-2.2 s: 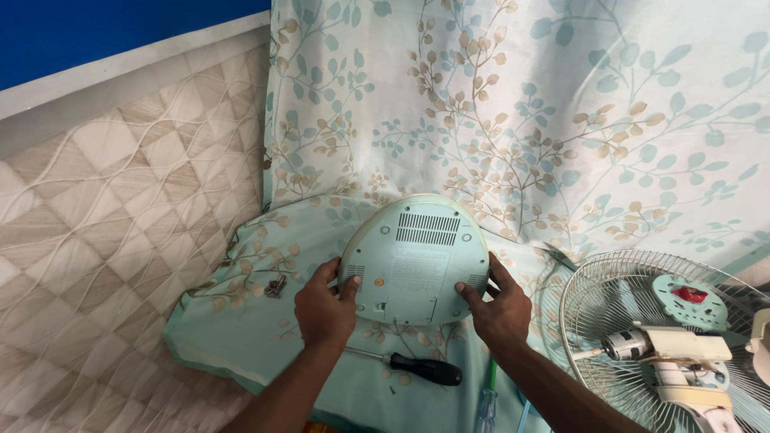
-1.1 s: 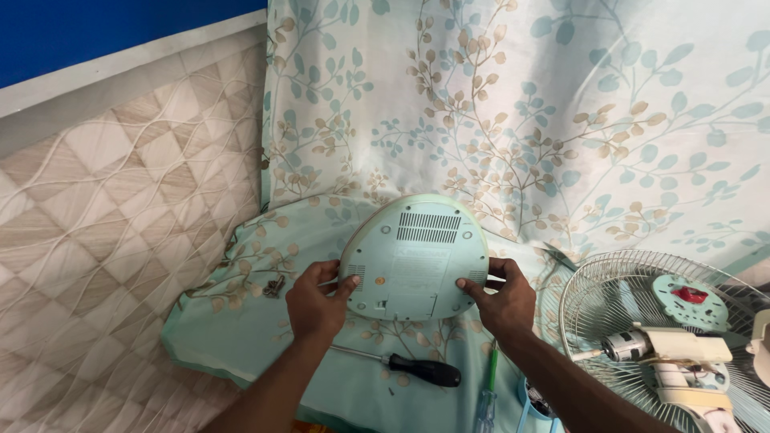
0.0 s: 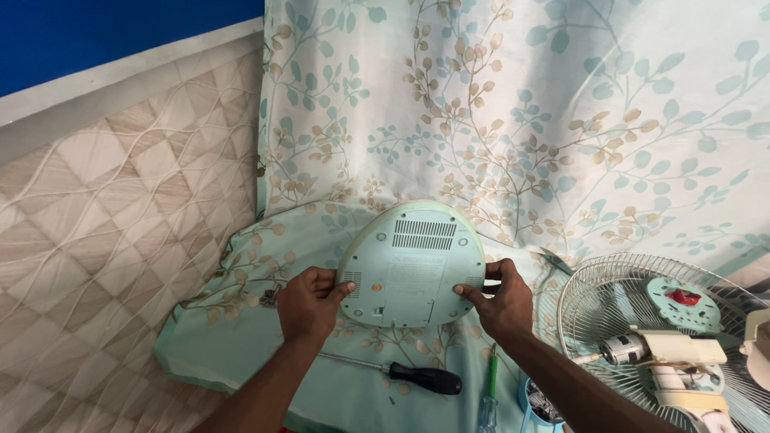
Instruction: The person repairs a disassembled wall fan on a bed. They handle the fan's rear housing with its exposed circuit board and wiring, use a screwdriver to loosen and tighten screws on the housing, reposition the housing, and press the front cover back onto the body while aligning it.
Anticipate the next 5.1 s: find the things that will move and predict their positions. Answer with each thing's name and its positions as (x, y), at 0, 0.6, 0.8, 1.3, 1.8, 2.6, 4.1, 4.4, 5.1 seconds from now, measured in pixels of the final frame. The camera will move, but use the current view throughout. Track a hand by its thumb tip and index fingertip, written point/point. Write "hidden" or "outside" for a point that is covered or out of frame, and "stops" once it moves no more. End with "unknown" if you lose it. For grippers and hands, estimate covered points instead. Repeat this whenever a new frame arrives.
mint green vented cover plate: (411, 265) (411, 264) (413, 265) (414, 265) (414, 265) (408, 264) (400, 255) (399, 254) (404, 268)
left hand: (352, 285)/(338, 279) (351, 287)/(335, 280) (352, 288)/(336, 283) (355, 288)/(344, 268) (354, 283)/(345, 269) (350, 282)/(345, 264) (341, 279)/(331, 251) (339, 280)/(332, 261) (343, 297)/(330, 275)
right hand: (457, 288)/(482, 276) (457, 287)/(484, 275) (463, 287)/(482, 277) (467, 286)/(482, 278) (467, 287)/(480, 270) (459, 287)/(475, 270) (452, 272)/(470, 244) (452, 271)/(469, 249) (465, 289)/(481, 271)

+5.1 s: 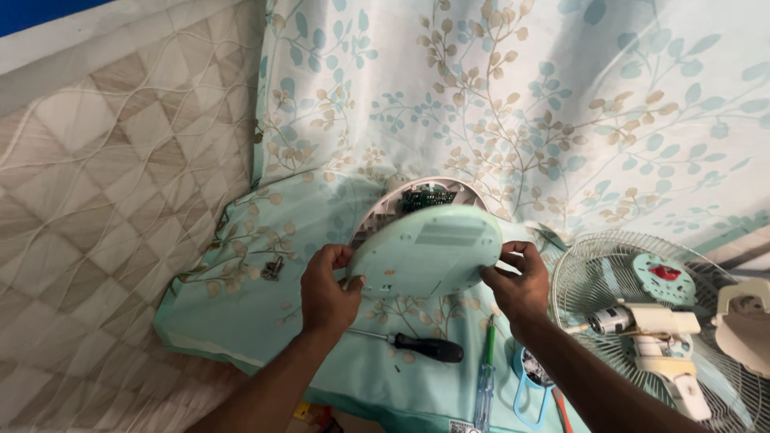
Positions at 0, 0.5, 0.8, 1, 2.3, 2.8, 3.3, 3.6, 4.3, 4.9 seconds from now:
mint green vented cover plate: (425, 250) (435, 308) (435, 304) (433, 300) (426, 246) (422, 234) stops
left hand: (363, 279)/(351, 257) (362, 313)/(351, 302) (362, 312)/(352, 298) (359, 310)/(351, 296) (364, 274)/(350, 255) (362, 270)/(348, 248) (364, 266)/(354, 244) (365, 263)/(354, 241) (359, 257)/(352, 241) (359, 254)/(353, 232)
right hand: (483, 271)/(500, 253) (495, 309)/(511, 303) (497, 300)/(511, 296) (496, 298)/(510, 296) (481, 263)/(499, 244) (478, 248)/(494, 225) (485, 243)/(501, 231) (486, 246)/(498, 230) (486, 245)/(494, 234) (482, 245)/(486, 225)

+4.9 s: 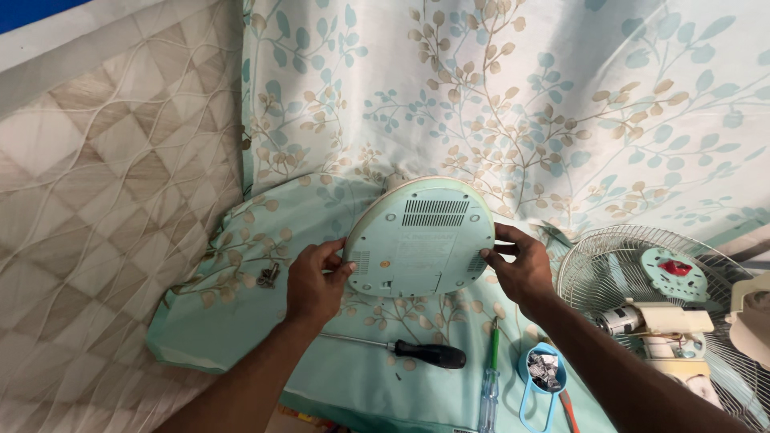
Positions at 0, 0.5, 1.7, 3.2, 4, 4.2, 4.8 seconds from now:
mint green vented cover plate: (420, 238) (420, 238) (416, 201) (418, 239) stops
cream fan housing with circuit board and wiring: (415, 230) (414, 229) (416, 198) (413, 230) stops
left hand: (352, 268)/(345, 244) (349, 262)/(345, 246) (349, 215)/(340, 203) (350, 261)/(342, 242) (354, 276)/(331, 243) (356, 278)/(329, 244) (340, 300)/(323, 280)
right hand: (482, 253)/(485, 231) (482, 255)/(484, 233) (490, 214)/(480, 211) (481, 256)/(481, 242) (488, 268)/(497, 255) (492, 274)/(502, 264) (458, 295)/(462, 287)

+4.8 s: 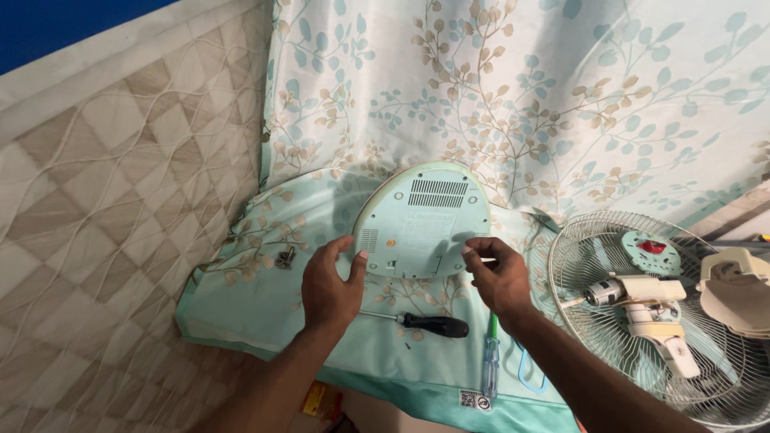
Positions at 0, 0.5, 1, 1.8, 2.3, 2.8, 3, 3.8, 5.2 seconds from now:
small metal screw: hidden hidden hidden hidden hidden hidden (259, 243) (263, 242) (388, 247)
left hand: (365, 255)/(349, 240) (413, 266)/(405, 259) (452, 297)/(441, 294) (341, 266)/(337, 265) (266, 249)/(264, 247) (250, 251)/(250, 247) (252, 246)/(251, 242) (259, 247)/(257, 240) (384, 248)/(379, 236)
right hand: (465, 251)/(466, 247) (471, 259)/(467, 258) (492, 285)/(485, 284) (375, 262)/(373, 262) (289, 244)/(292, 245) (266, 248)/(275, 243) (267, 248)/(272, 244) (270, 243)/(275, 241) (395, 251)/(392, 253)

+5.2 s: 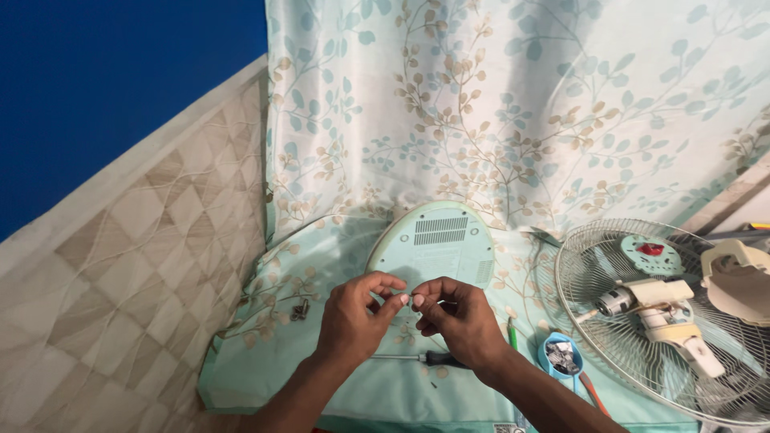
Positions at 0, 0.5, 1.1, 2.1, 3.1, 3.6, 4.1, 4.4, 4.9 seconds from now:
small metal screw: (410, 298) (451, 306) (412, 278) (415, 262) (382, 261) (382, 259) hidden hidden hidden
left hand: (406, 300)/(400, 288) (409, 287)/(371, 237) (391, 270)/(378, 251) (389, 268)/(373, 250) (385, 266)/(372, 251) stops
right hand: (417, 301)/(413, 303) (459, 312)/(457, 313) (416, 278)/(419, 280) (415, 263)/(423, 259) (380, 258)/(386, 254) (377, 256)/(385, 259) (384, 250)/(383, 262) (376, 262)/(389, 258) (378, 259)/(387, 266)

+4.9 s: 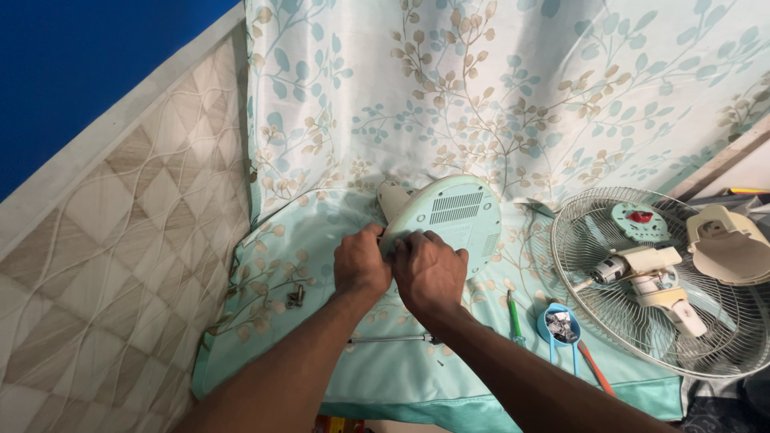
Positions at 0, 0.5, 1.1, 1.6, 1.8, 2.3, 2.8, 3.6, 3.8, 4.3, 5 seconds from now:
mint green vented cover plate: (442, 230) (441, 230) (443, 230) (444, 231) (443, 231) (439, 237) (443, 240) (451, 245) stops
cream fan housing with circuit board and wiring: (428, 221) (428, 222) (429, 222) (431, 222) (430, 222) (433, 229) (443, 236) hidden hidden hidden hidden
black-handled screwdriver: (433, 337) (433, 337) (433, 337) (433, 337) (433, 337) (433, 337) (433, 337) (433, 337) (433, 337) (435, 337) (437, 319)
left hand: (395, 253)/(385, 238) (393, 259)/(386, 240) (391, 255)/(386, 237) (393, 256)/(386, 235) (392, 258)/(387, 237) (403, 266)/(385, 243) (422, 277)/(380, 248) (448, 313)/(408, 313) (451, 330)/(426, 337) (450, 373)/(453, 367) (454, 344)/(448, 338)
right hand: (397, 249)/(404, 254) (398, 252)/(406, 251) (401, 252)/(410, 257) (402, 248)/(404, 253) (404, 244)/(401, 255) (416, 261)/(410, 267) (447, 279)/(443, 281) (498, 321)/(491, 321) (498, 339)/(495, 328) (505, 372)/(493, 342) (518, 356)/(503, 336)

